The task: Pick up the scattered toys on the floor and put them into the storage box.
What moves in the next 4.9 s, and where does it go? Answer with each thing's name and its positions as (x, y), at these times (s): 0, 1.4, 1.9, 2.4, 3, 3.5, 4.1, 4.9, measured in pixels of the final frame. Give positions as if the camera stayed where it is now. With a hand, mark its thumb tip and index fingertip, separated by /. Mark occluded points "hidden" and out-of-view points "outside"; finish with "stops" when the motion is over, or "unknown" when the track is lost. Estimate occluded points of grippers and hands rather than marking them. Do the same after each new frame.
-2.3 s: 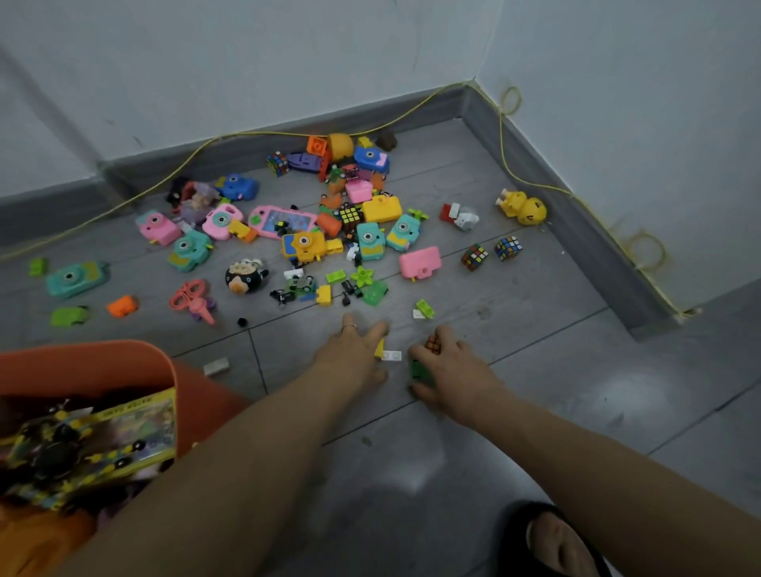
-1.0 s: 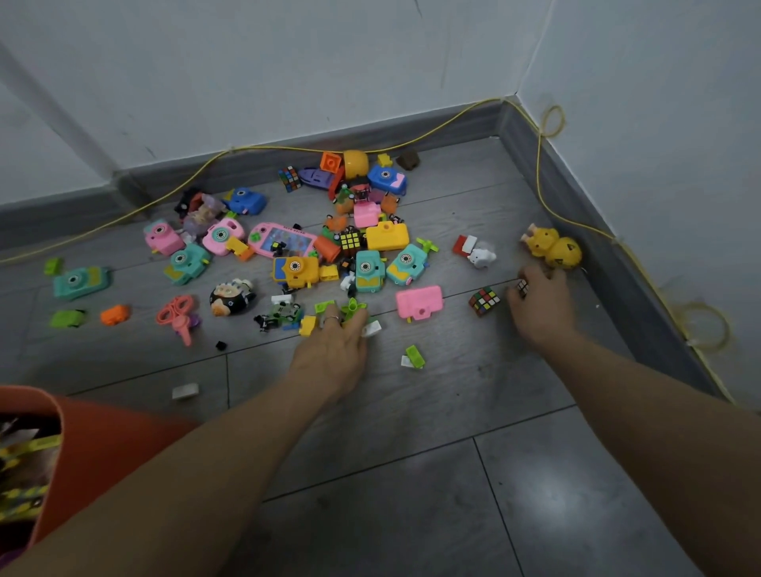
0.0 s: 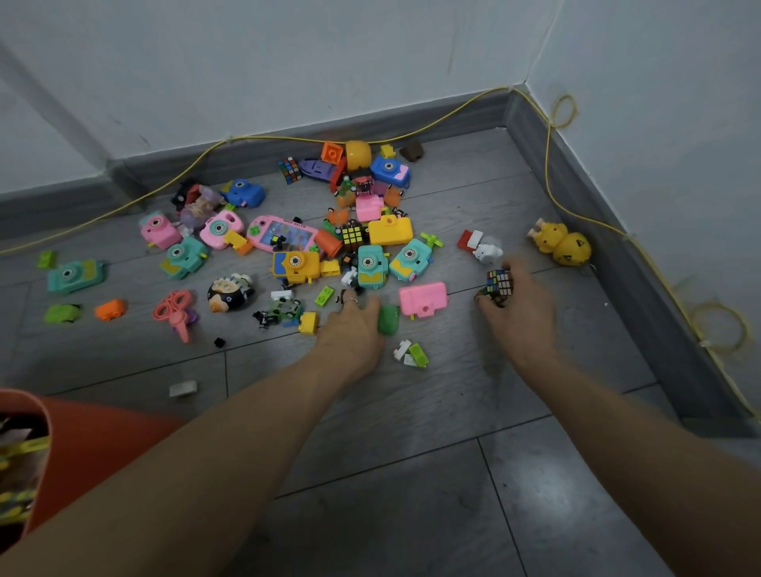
small puzzle cube with a white face: (501, 283) (482, 333) (466, 344) (425, 355) (399, 373) (396, 372) (410, 374) (390, 395)
small multicolored puzzle cube: (487, 294) (459, 328) (443, 339) (406, 347) (381, 364) (378, 362) (390, 364) (365, 398)
small puzzle cube with red and orange tiles: hidden (438, 345) (421, 358) (384, 369) (357, 387) (357, 388) (355, 399) (350, 420)
lime green brick: (419, 355) (430, 369) (379, 353) (322, 430) (356, 455) hidden hidden hidden
green plastic piece: (388, 319) hidden hidden hidden hidden (363, 465) (327, 447) (316, 407)
flat white brick: (402, 349) (402, 349) (402, 349) (402, 349) (353, 443) hidden hidden hidden
left hand: (378, 333)/(372, 305) (445, 379)/(423, 323) (389, 366)/(384, 351) (329, 442)/(325, 407) (339, 443)/(333, 419) (366, 481)/(375, 428) (339, 462)/(343, 411) (346, 412)/(344, 405)
right hand: (479, 296)/(500, 267) (445, 336)/(468, 323) (427, 349)/(450, 336) (388, 359)/(412, 346) (366, 378)/(388, 361) (366, 373)/(383, 363) (384, 380)/(395, 369) (361, 396)/(360, 400)

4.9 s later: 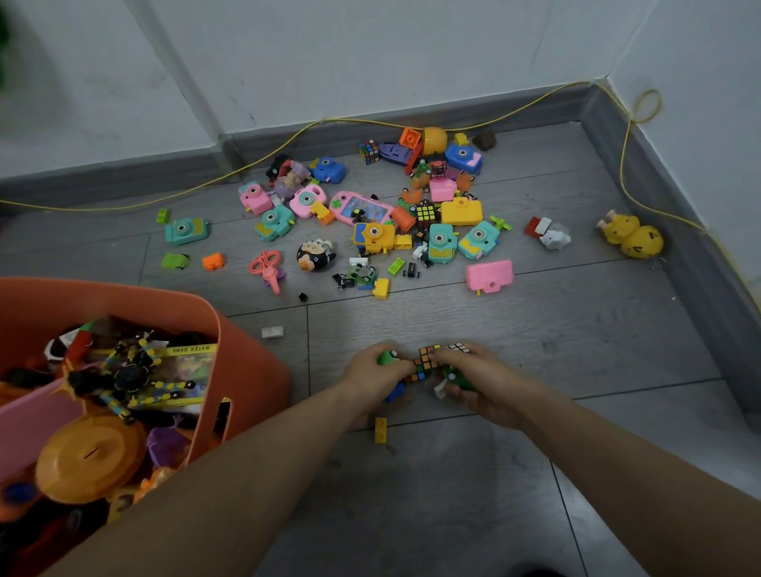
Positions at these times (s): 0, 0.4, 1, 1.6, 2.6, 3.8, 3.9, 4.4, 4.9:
small puzzle cube with a white face: (459, 350) (444, 299) outside hidden hidden hidden hidden hidden hidden
small multicolored puzzle cube: (429, 356) (405, 305) outside hidden hidden hidden hidden hidden hidden
small puzzle cube with red and orange tiles: (416, 372) (384, 323) outside hidden hidden hidden hidden hidden hidden
plain pink toy camera: (489, 276) (489, 276) (489, 276) hidden (472, 277) (455, 236) (452, 235) (448, 261) (442, 263)
teal toy camera: (442, 242) (442, 242) (442, 242) (442, 242) (442, 242) (428, 244) (424, 244) (419, 260) (405, 267)
teal toy camera: (479, 240) (479, 240) (479, 240) (479, 240) (479, 240) (450, 268) (446, 269) (440, 289) (420, 284)
green plastic piece: (388, 357) (354, 302) outside hidden hidden hidden hidden hidden hidden
left hand: (413, 365)/(412, 358) (390, 304)/(383, 304) outside (349, 305)/(359, 279) (375, 285)/(363, 286) (386, 277)/(379, 256) (388, 271)/(383, 253) (417, 287)/(401, 251) (416, 289)/(402, 250)
right hand: (429, 351)/(425, 357) (407, 297)/(400, 311) outside (422, 275)/(424, 250) (458, 280)/(472, 254) (429, 256)/(432, 213) (426, 257)/(422, 220) (425, 275)/(417, 239) (410, 262)/(405, 250)

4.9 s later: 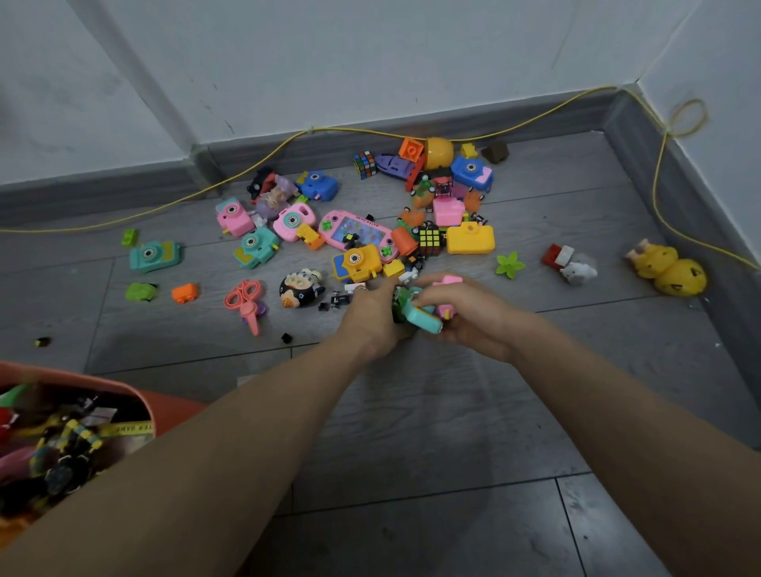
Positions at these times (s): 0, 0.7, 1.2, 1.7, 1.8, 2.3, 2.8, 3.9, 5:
plain pink toy camera: (448, 297) (469, 296) (218, 229) (165, 493) stops
teal toy camera: (407, 302) (407, 310) (112, 265) (135, 435) stops
teal toy camera: (423, 319) (434, 319) (169, 288) outside stops
yellow and blue toy camera: (358, 263) (358, 263) (358, 263) (358, 263) (358, 263) (358, 263) (358, 263) (358, 263) (399, 279)
round black and white figure toy: (301, 288) (301, 288) (301, 288) (301, 288) (301, 288) (301, 288) (317, 284) (363, 296) (386, 282)
chunky yellow block: hidden hidden (49, 260) outside stops
lime green brick: hidden hidden (121, 264) (47, 444) stops
left hand: (419, 330)/(402, 281) (394, 332)/(390, 302) (52, 334)/(55, 292) (23, 382)/(38, 366) (123, 320)/(145, 296) (284, 330)/(259, 299) (333, 299)/(294, 273) (361, 315)/(355, 282) (380, 292)/(389, 246)
right hand: (412, 305)/(407, 289) (426, 308)/(412, 301) (19, 314)/outside (68, 361)/(69, 343) (223, 286)/(218, 278) (404, 340)/(414, 325) (420, 297)/(419, 287) (424, 308)/(425, 294) (430, 331)/(429, 327)

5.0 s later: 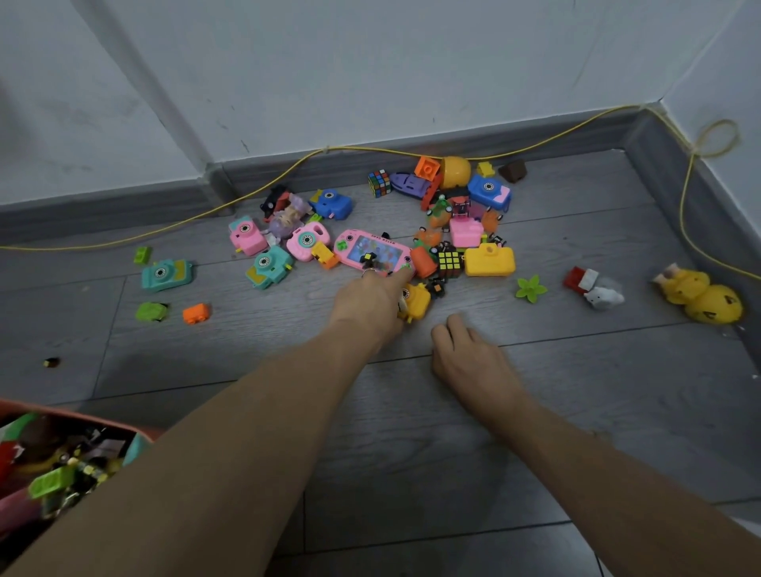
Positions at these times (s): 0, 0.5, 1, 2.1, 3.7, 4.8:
yellow and blue toy camera: (415, 301) (390, 288) (366, 269) (374, 324) (8, 500) (8, 500)
round black and white figure toy: (402, 305) (372, 291) (339, 280) (348, 330) outside hidden
pink toy scissors: hidden hidden (309, 349) (302, 389) outside hidden
left hand: (396, 314)/(405, 267) (390, 313)/(377, 269) (359, 310)/(344, 250) (361, 366)/(358, 317) outside (188, 304)/(174, 270)
right hand: (447, 356)/(446, 352) (460, 385)/(451, 369) (455, 377)/(455, 370) (412, 389)/(426, 379) (70, 338)/(55, 358) (334, 341)/(332, 337)

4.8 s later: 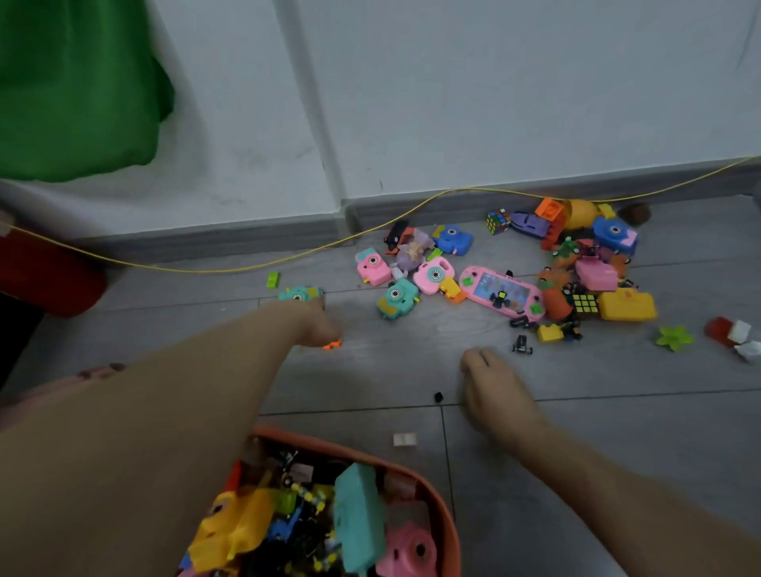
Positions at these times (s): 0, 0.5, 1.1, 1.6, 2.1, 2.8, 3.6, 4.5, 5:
teal toy camera: (301, 294) (301, 294) hidden hidden (307, 282) (306, 282) (315, 279) (337, 283) (297, 346)
small orange toy block: (333, 345) (338, 338) (327, 293) (306, 284) (300, 272) (294, 270) (305, 266) (325, 265) hidden
teal and yellow toy camera: (398, 299) (398, 299) (398, 299) (398, 299) (394, 296) (355, 251) (366, 275) (379, 247) (268, 263)
pink toy camera with teal corner: (373, 268) (373, 268) (373, 268) (373, 268) (373, 268) (366, 279) (358, 293) (362, 275) (241, 317)
white brick: (404, 439) (404, 439) (408, 360) (411, 304) hidden hidden hidden hidden hidden
left hand: (339, 332)/(317, 298) (341, 344)/(327, 331) (333, 296)/(317, 293) (312, 287)/(288, 269) (311, 294)/(291, 270) (310, 296)/(288, 269) (324, 290)/(294, 258) (343, 289)/(327, 267) unknown
right hand: (471, 376)/(466, 371) (425, 409)/(420, 400) (400, 444)/(396, 435) (407, 288)/(393, 278) (375, 305)/(383, 279) (339, 262)/(352, 242) (345, 286)/(352, 266) (342, 258)/(358, 244) (183, 322)/(183, 291)

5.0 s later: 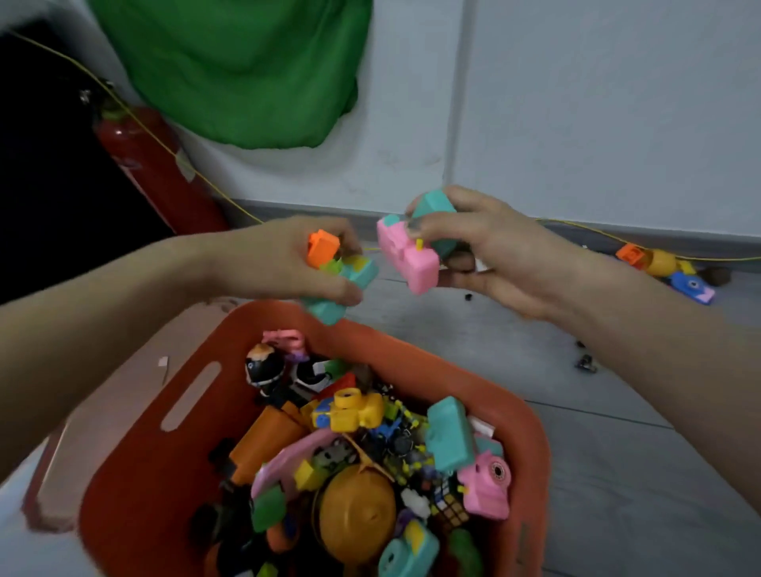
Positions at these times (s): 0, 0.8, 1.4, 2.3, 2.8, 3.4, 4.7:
teal toy camera: (395, 313) (304, 416) stops
teal and yellow toy camera: (435, 220) (449, 436) stops
pink toy camera with teal corner: (408, 253) (453, 527) hidden hidden hidden hidden hidden
small yellow block: (615, 358) (615, 358) (615, 358) (609, 355) (608, 372) hidden (462, 297)
right hand: (405, 231)/(405, 215) (542, 306)/(547, 304) (580, 369)/(577, 351) (603, 359)/(619, 330) (604, 369)/(616, 359) (584, 353)/(587, 338) (458, 291)/(464, 293)

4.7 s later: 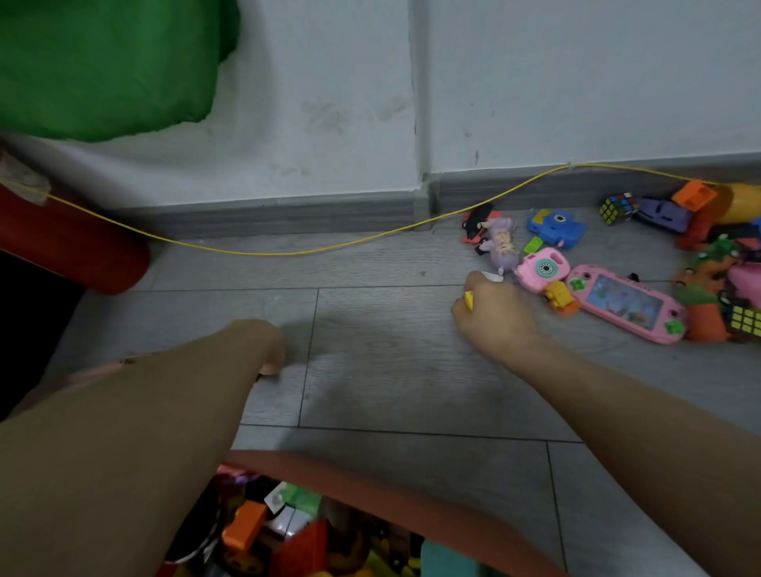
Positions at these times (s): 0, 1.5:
left hand: (268, 356)/(264, 358) (319, 341)/(299, 359)
right hand: (463, 295)/(471, 295) (418, 306)/(420, 309)

